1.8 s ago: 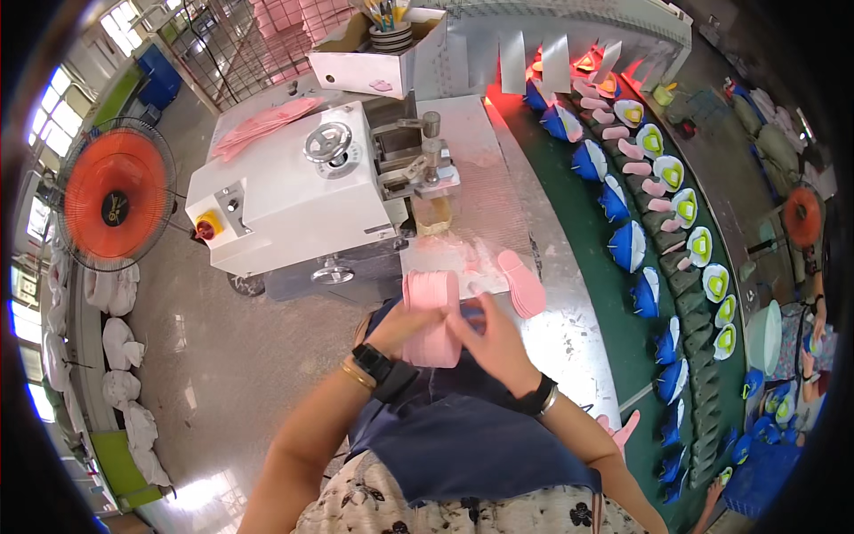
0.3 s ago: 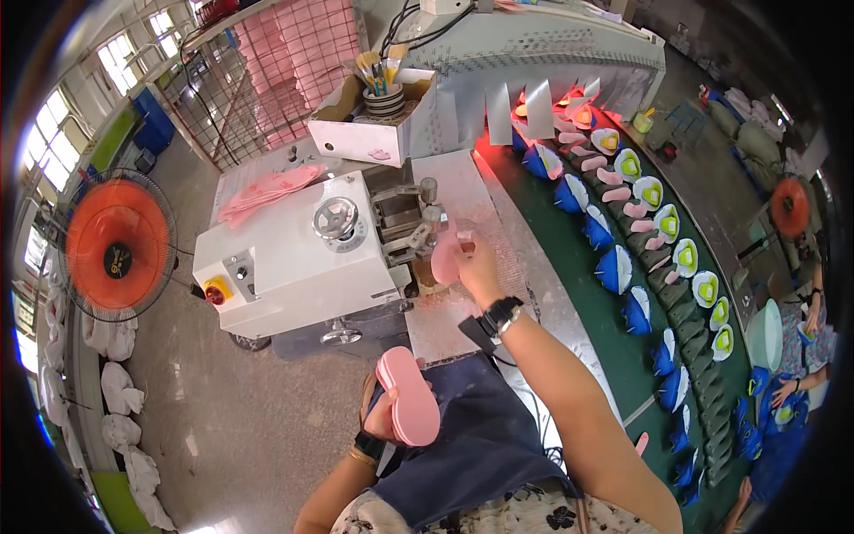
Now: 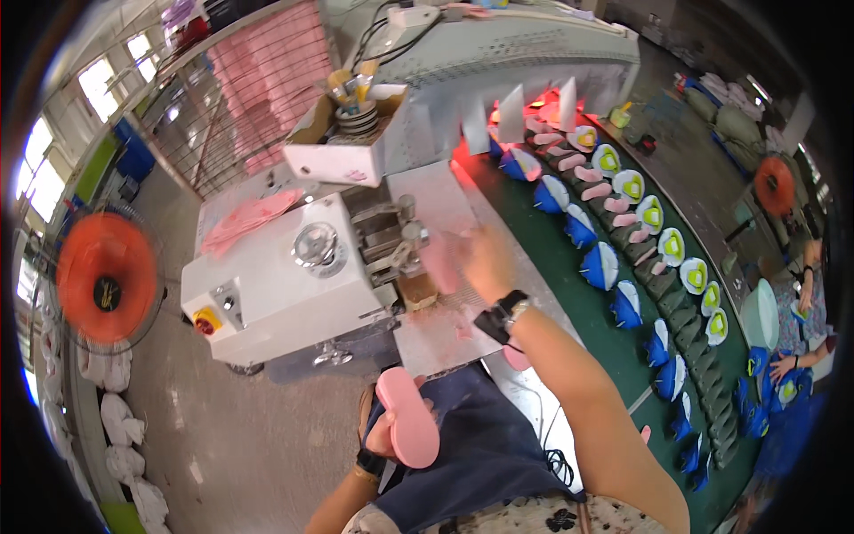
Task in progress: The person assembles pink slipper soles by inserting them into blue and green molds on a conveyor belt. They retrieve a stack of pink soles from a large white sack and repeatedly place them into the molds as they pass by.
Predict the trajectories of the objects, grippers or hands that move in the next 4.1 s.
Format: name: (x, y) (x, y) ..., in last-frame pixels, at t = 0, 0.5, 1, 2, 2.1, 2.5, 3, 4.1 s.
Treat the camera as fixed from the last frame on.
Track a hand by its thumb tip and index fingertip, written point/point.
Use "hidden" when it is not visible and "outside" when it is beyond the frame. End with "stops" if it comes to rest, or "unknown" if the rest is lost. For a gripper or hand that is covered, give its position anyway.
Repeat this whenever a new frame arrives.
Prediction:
stack of pink insoles: (408, 418) (403, 409) (429, 402) (425, 400) (416, 401) (403, 413) (391, 420) (435, 397)
pink insole: (443, 260) (592, 242) (682, 294) stops
pink insole: hidden hidden hidden (460, 379) (452, 364) (442, 262) (454, 218) (674, 276)
left hand: (393, 414)/(419, 380) (393, 389)/(420, 369) (418, 383)/(443, 360) (425, 391)/(433, 380) (408, 392)/(419, 376) (389, 408)/(417, 379) (375, 411)/(405, 387) (441, 385)/(443, 372)
right hand: (461, 248)/(463, 240) (578, 240)/(575, 244) (654, 288)/(661, 283) (473, 382)/(465, 383) (470, 364)/(468, 366) (450, 264)/(450, 257) (440, 226)/(438, 232) (452, 410)/(462, 372)

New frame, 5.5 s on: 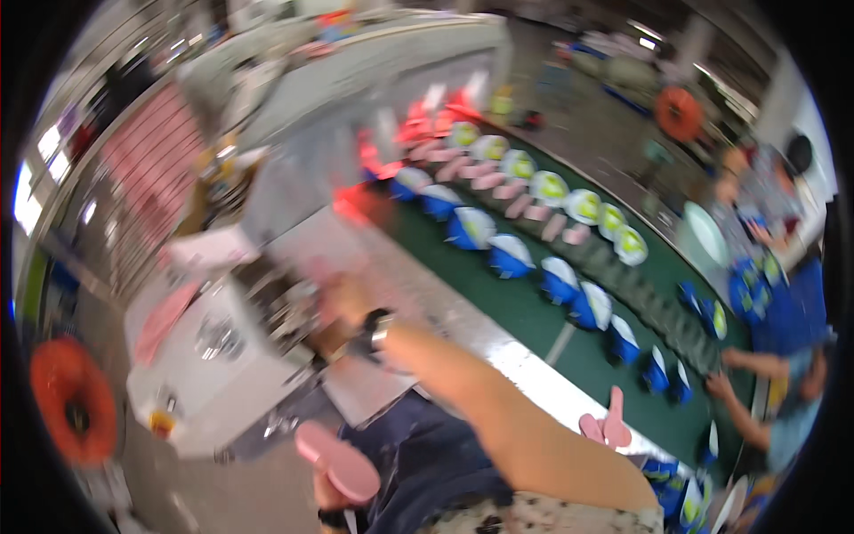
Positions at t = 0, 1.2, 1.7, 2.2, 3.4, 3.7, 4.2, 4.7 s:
stack of pink insoles: (338, 462) (371, 432) (354, 455) (359, 467) (381, 424) (372, 440) (366, 459) (355, 463)
pink insole: (327, 296) (586, 239) stops
pink insole: hidden hidden (358, 354) (337, 315) (602, 250) stops
pink insole: hidden hidden hidden hidden hidden (394, 431) (352, 307) (363, 251)
left hand: (321, 462)/(335, 437) (372, 420)/(374, 408) (346, 449)/(352, 436) (350, 464)/(363, 447) (379, 417)/(380, 409) (373, 427)/(372, 416) (360, 451)/(360, 436) (340, 459)/(347, 446)
right hand: (322, 301)/(323, 306) (393, 442)/(386, 405) (370, 346)/(370, 332) (353, 295)/(358, 295) (405, 434)/(402, 400) (403, 432)/(399, 408) (362, 304)/(366, 290) (361, 264)/(368, 265)

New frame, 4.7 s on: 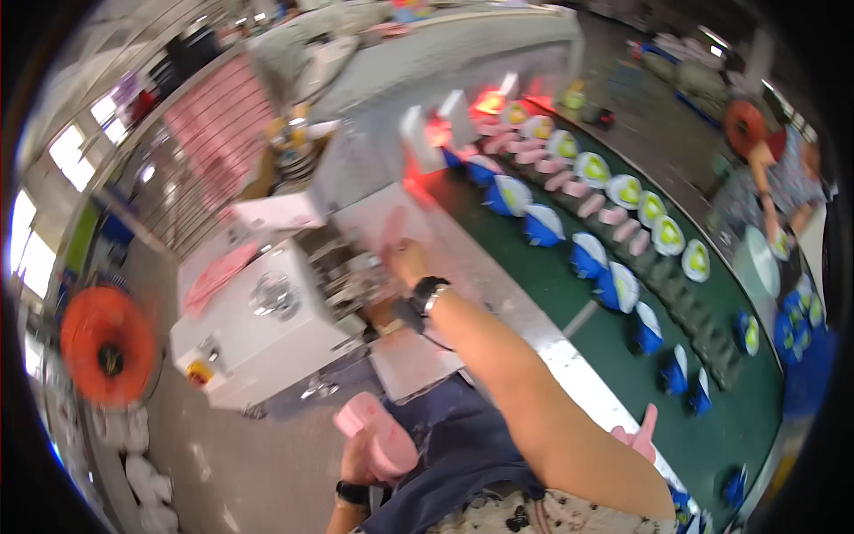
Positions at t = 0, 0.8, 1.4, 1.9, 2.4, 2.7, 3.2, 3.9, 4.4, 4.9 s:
stack of pink insoles: (378, 435) (398, 423) (386, 439) (384, 451) (378, 441) (399, 431) (394, 424) (377, 445) (375, 432) (381, 433)
pink insole: (394, 234) (633, 246) stops
pink insole: hidden hidden (395, 307) (375, 274) (632, 251) (650, 252) stops
pink insole: hidden hidden hidden hidden hidden hidden (420, 408) (393, 282) (557, 231) (660, 271)
left hand: (363, 430)/(372, 419) (394, 414)/(398, 402) (377, 428)/(387, 415) (374, 446)/(390, 432) (372, 434)/(386, 436) (403, 433)/(407, 414) (398, 411)/(398, 401) (374, 445)/(379, 434) (360, 423)/(375, 420) (393, 391)/(405, 393)
right hand: (393, 246)/(400, 248) (508, 308)/(504, 306) (401, 296)/(401, 288) (374, 281)/(378, 285) (619, 261)/(624, 263) (607, 250)/(612, 238) (424, 413)/(423, 395) (413, 276)/(417, 272) (559, 242)/(553, 243) (588, 267)/(588, 265)

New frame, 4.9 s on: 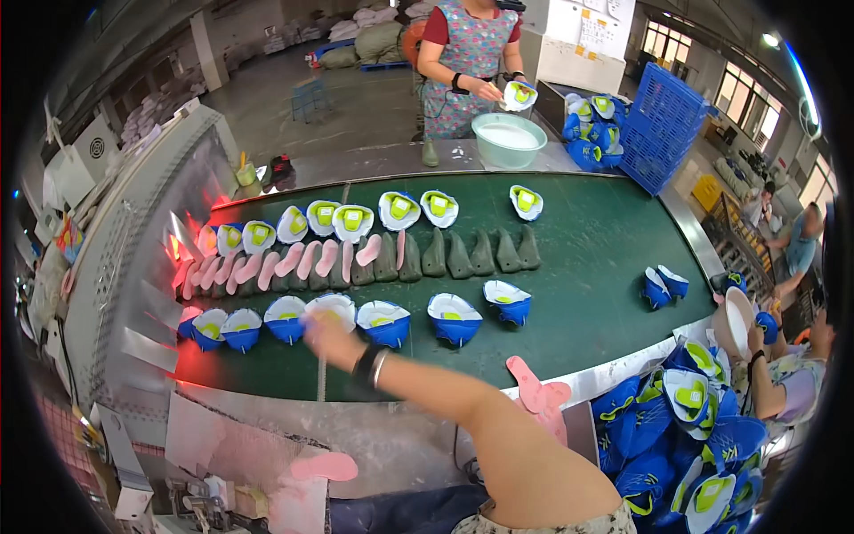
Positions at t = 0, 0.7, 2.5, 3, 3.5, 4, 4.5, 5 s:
pink insole: hidden (277, 515) (394, 259) stops
pink insole: hidden hidden hidden outside (215, 478) (209, 411) (440, 255) (419, 266)
left hand: outside/(314, 530) outside outside outside outside outside outside outside
right hand: (311, 333)/(311, 331) (288, 533)/(293, 528) (303, 426)/(302, 421) (317, 533)/(320, 529) (239, 465)/(228, 450) (215, 419)/(222, 421) (429, 276)/(432, 262) outside/(323, 532)

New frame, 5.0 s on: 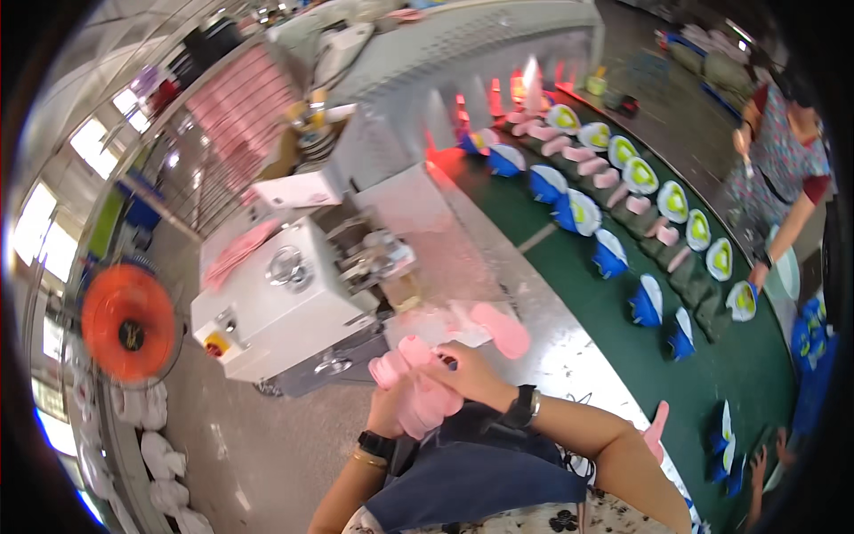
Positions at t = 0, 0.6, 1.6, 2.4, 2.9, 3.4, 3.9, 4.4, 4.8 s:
stack of pink insoles: (407, 394) (395, 418) (399, 404) (380, 407) (389, 413) (385, 420) (397, 411) (423, 408) (389, 430)
pink insole: (430, 370) (412, 254) (686, 259) stops
pink insole: hidden hidden hidden (402, 362) (409, 251) (441, 207) (696, 292) (694, 281) (694, 281)
left hand: (405, 377)/(413, 374) (388, 410)/(400, 397) (389, 387)/(406, 390) (378, 396)/(387, 377) (384, 406)/(396, 392) (375, 411)/(393, 403) (386, 395)/(402, 395) (413, 400)/(426, 388) (384, 420)/(400, 410)
right hand: (432, 368)/(438, 358) (427, 247)/(433, 232) (657, 259)/(660, 254) (408, 362)/(413, 358) (419, 265)/(429, 240) (443, 218)/(441, 224) (684, 303)/(686, 301) (435, 395)/(447, 386) (412, 271)/(422, 265)

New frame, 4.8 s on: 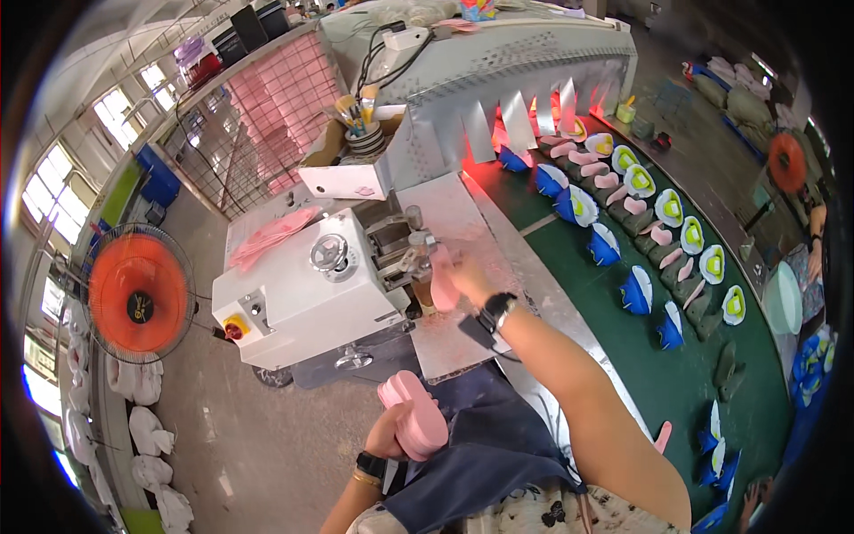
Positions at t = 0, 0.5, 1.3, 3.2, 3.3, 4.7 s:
stack of pink insoles: (414, 414) (407, 421) (426, 398) (433, 406) (436, 404) (537, 358)
pink insole: (443, 276) (437, 261) (709, 310) (699, 295) stops
pink insole: hidden hidden hidden (716, 315) (718, 322) (700, 327)
left hand: (410, 403)/(424, 395) (402, 412)/(417, 406) (418, 381)/(430, 379) (427, 383)/(446, 373) (430, 382)/(448, 372) (507, 340)/(504, 337)
right hand: (441, 265)/(450, 261) (438, 253)/(442, 256) (697, 304)/(699, 301) (694, 321)/(694, 324) (697, 327)/(698, 331) (549, 367)/(544, 355)

